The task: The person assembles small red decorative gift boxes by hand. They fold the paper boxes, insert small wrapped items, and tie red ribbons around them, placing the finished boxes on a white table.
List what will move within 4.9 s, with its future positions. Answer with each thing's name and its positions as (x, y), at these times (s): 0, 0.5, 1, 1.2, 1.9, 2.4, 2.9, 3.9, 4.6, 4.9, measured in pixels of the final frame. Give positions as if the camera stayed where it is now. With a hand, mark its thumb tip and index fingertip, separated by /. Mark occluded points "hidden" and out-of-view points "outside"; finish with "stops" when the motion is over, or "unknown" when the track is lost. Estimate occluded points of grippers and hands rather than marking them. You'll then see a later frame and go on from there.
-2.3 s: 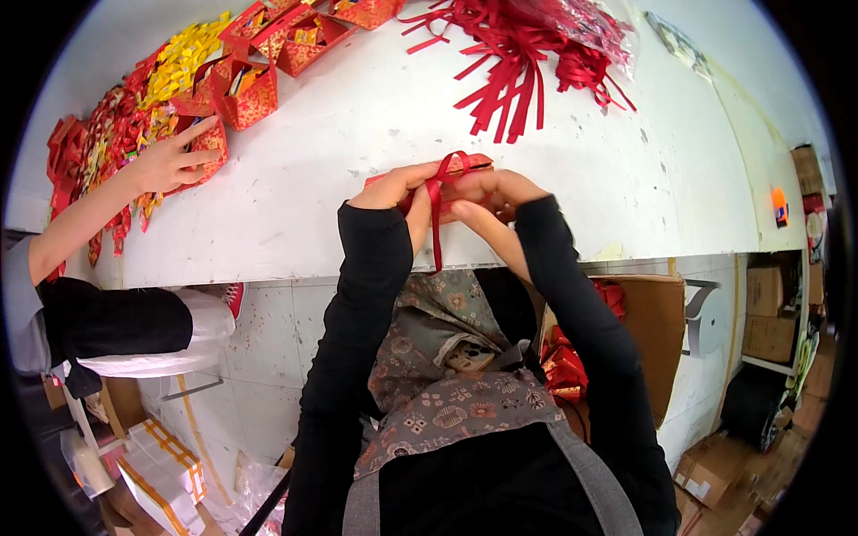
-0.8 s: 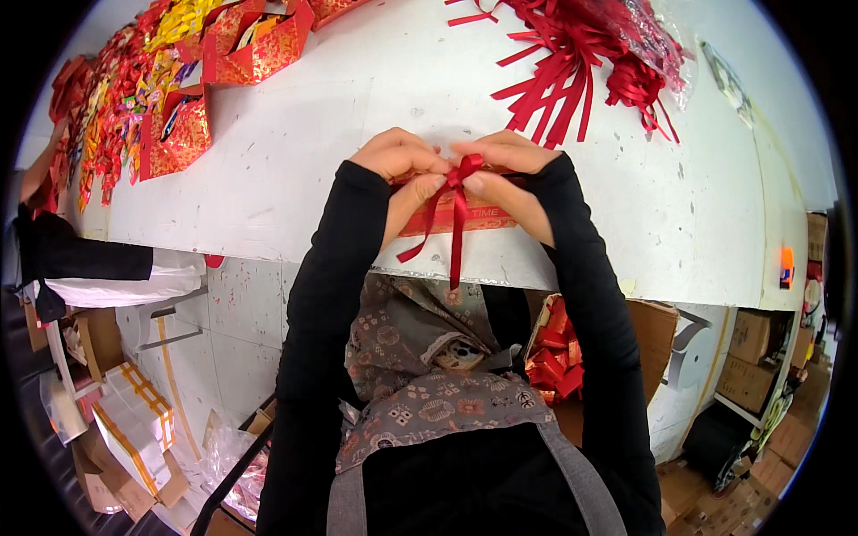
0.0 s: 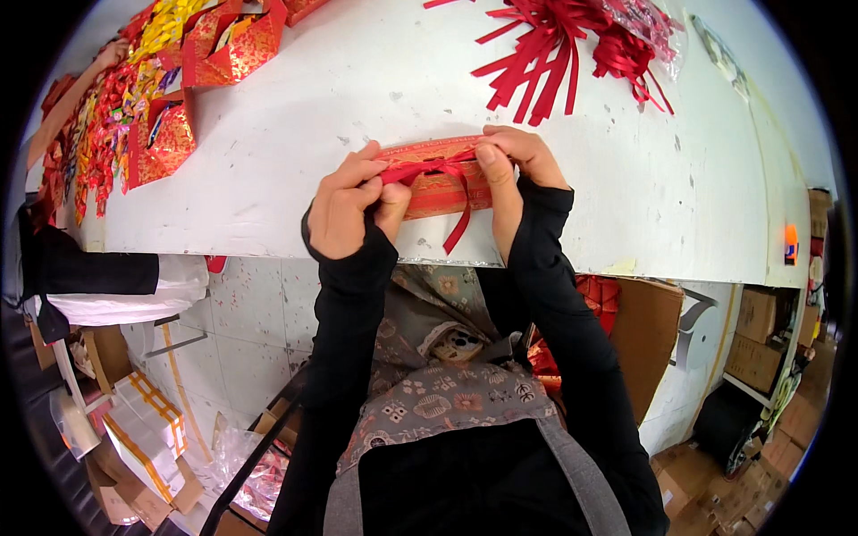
red and gold paper gift box: (436, 177) (426, 185) (417, 190) (415, 191) hidden hidden hidden hidden hidden hidden
red satin ribbon: (434, 166) (427, 171) (418, 172) (417, 178) hidden hidden hidden hidden hidden hidden
red and gold paper gift box: (161, 138) (161, 138) (161, 138) (161, 138) (214, 167) (389, 160) (393, 161) (408, 172) (411, 174) (410, 185)
left hand: (384, 175)/(372, 187) (373, 178)/(365, 189) (375, 199)/(361, 190) (405, 226)/(399, 231) (164, 208)/(158, 187) (387, 212)/(372, 153) (380, 202)/(353, 142) (399, 220)/(382, 170) (405, 222)/(386, 177) (382, 181)/(384, 190)
right hand: (479, 152)/(487, 143) (476, 153)/(482, 151) (472, 153)/(478, 151) (463, 160)/(477, 140) (472, 240)/(450, 229) (423, 172)/(415, 185) (437, 11)/(438, 9) (408, 202)/(430, 209) stops

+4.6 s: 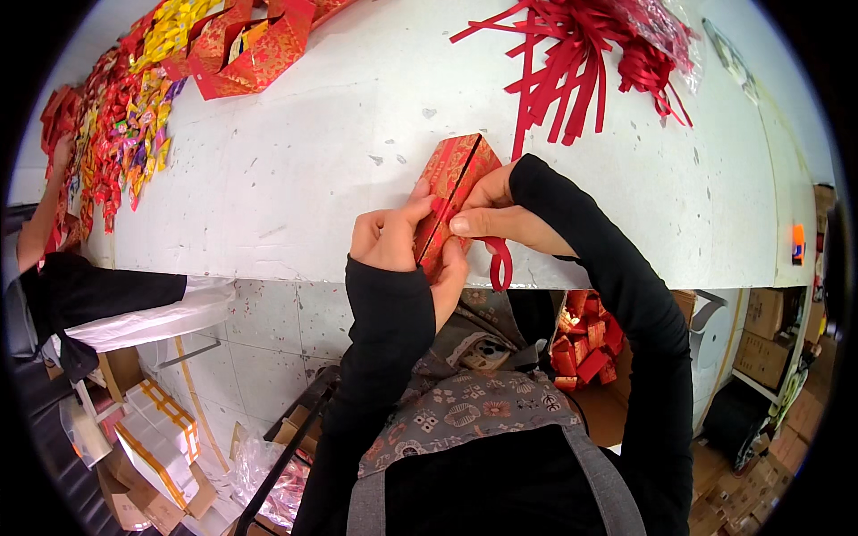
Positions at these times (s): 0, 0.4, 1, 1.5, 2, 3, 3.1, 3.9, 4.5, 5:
red and gold paper gift box: (452, 198) (451, 212) (427, 414) (408, 415) (412, 381) (401, 217) (413, 215) (383, 214) (395, 233) (398, 232)
red satin ribbon: (499, 252) (498, 251) (385, 286) (409, 235) (404, 226) (350, 153) (375, 146) (376, 181) (404, 234) (409, 201)
left hand: (444, 246)/(426, 202) (422, 206)/(423, 213) (54, 230)/(96, 153) (291, 165)/(328, 94) (364, 216)/(412, 176) (275, 81)/(308, 82) (292, 98)/(334, 107) (390, 220)/(370, 220) (403, 253)/(411, 243) (403, 209)/(403, 199)
right hand: (452, 227)/(471, 231) (451, 229)/(469, 228) (562, 241)/(533, 229) (404, 204)/(342, 194) (451, 296)/(453, 259) (441, 186)/(403, 143) (432, 183)/(398, 136) (418, 205)/(422, 156) (421, 203)/(403, 185) (421, 192)/(415, 182)

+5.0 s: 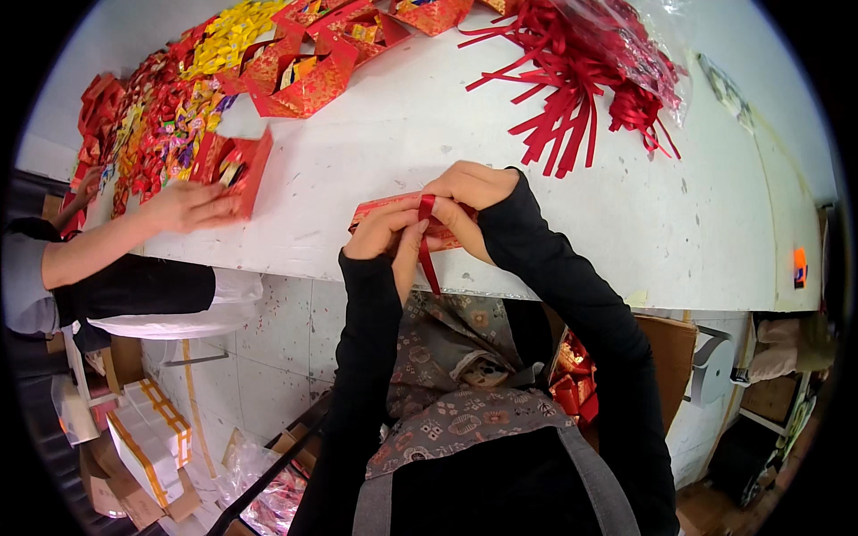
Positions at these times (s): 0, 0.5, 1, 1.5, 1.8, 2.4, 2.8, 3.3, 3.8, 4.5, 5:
red and gold paper gift box: (416, 224) (467, 243) (467, 220) (466, 224) (463, 228) (459, 229) (451, 233) (458, 230) (450, 234) hidden hidden
red satin ribbon: (425, 214) (460, 235) (468, 206) (469, 210) (471, 205) (468, 211) (464, 216) (458, 210) (448, 227) hidden hidden
red and gold paper gift box: (231, 174) (231, 174) (231, 174) (231, 174) (231, 174) (231, 174) (231, 174) (231, 174) (231, 174) (263, 143) (414, 228)
left hand: (420, 222)/(421, 214) (449, 232)/(419, 194) (451, 210)/(457, 191) (444, 208)/(447, 197) (451, 213)/(443, 190) (447, 222)/(441, 200) (443, 215)/(444, 206) (421, 216)/(416, 210) (399, 234)/(397, 245) (233, 156)/(222, 147) (405, 266)/(381, 217)
right hand: (436, 206)/(431, 198) (420, 91)/(409, 98) (471, 255)/(467, 239) (479, 219)/(489, 212) (468, 214)/(467, 195) (476, 211)/(473, 197) (471, 217)/(467, 205) (486, 216)/(493, 201) (498, 216)/(508, 211) (546, 360)/(514, 334) (425, 258)/(445, 238)

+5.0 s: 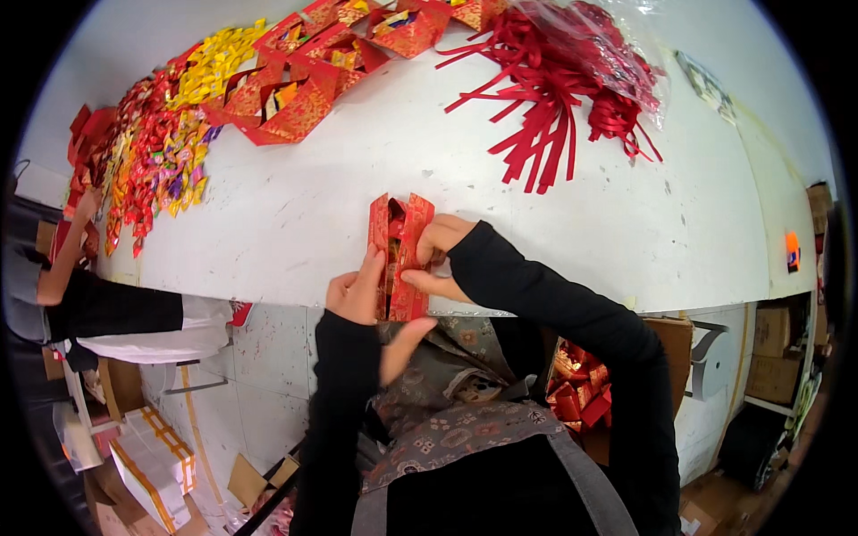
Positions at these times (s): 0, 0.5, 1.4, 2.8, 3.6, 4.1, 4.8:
red and gold paper gift box: (399, 255) (423, 236) (426, 234) (419, 270) (427, 271) (413, 263) (402, 227)
red satin ribbon: hidden (453, 136) (446, 257) (404, 265) (412, 191) (411, 203) (402, 252)
left hand: (394, 291)/(368, 244) (428, 266)/(384, 219) (416, 271)/(398, 228) (226, 174)/(244, 155) (397, 200)/(420, 200) (362, 223)/(381, 204) (387, 327)/(404, 297)
right hand: (413, 282)/(431, 261) (461, 136)/(465, 132) (445, 257)/(455, 255) (540, 284)/(513, 270) (438, 236)/(441, 218) (441, 187)/(419, 176) (425, 235)/(416, 199)

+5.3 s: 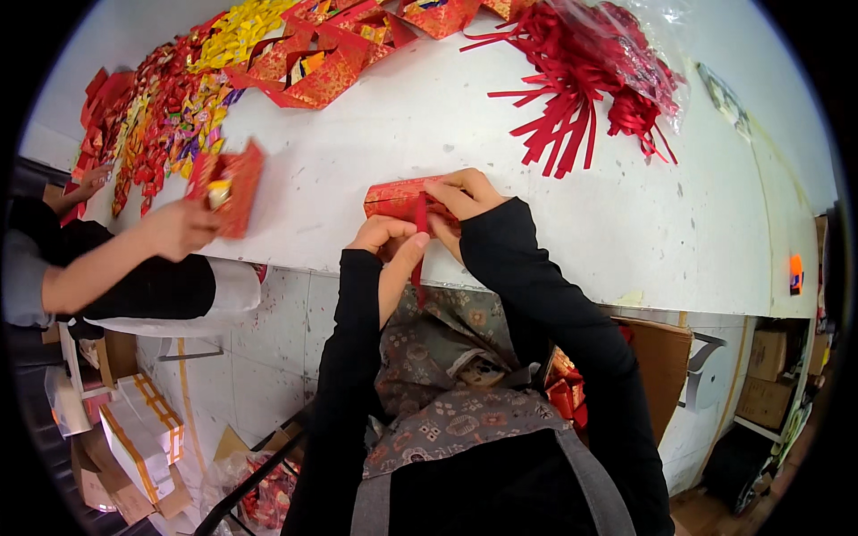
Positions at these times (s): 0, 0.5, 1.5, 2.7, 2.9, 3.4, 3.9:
red and gold paper gift box: (413, 205) (428, 222) (477, 239) (463, 233) stops
red satin ribbon: (421, 221) (426, 204) (449, 263) (466, 218) (472, 216) (467, 220) (467, 221)
left hand: (418, 233)/(416, 233) (414, 225)/(412, 215) (453, 217)/(441, 188) (453, 219)/(453, 201) (452, 219)/(441, 195) (448, 226)/(448, 205) (450, 219)/(449, 215)
right hand: (435, 220)/(428, 190) (433, 197)/(428, 192) (378, 131)/(355, 122) (486, 216)/(485, 211) (473, 223)/(468, 208) (476, 222)/(476, 211) (485, 226)/(477, 201)

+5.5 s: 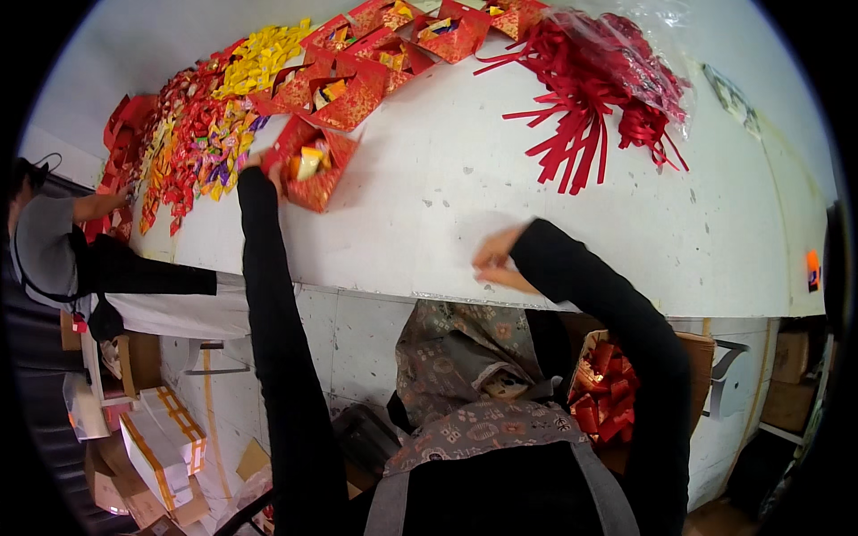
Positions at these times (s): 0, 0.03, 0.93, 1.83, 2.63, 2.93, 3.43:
red and gold paper gift box: (310, 163) (321, 169) (478, 227) (479, 224) (487, 223) (488, 224) (485, 233)
red satin ribbon: hidden hidden hidden (535, 184) (503, 234) (491, 234) (483, 234)
left hand: (281, 160)/(273, 149) (283, 170)/(275, 157) (467, 261)/(454, 220) (471, 263)/(465, 224) (470, 257)/(449, 206) (474, 261)/(460, 212) (467, 232)/(465, 232)
right hand: (484, 293)/(484, 271) (470, 277)/(474, 259) (517, 210)/(519, 209) (507, 242)/(512, 238) (514, 247)/(516, 232) (497, 245)/(500, 235) (490, 243)/(493, 236)

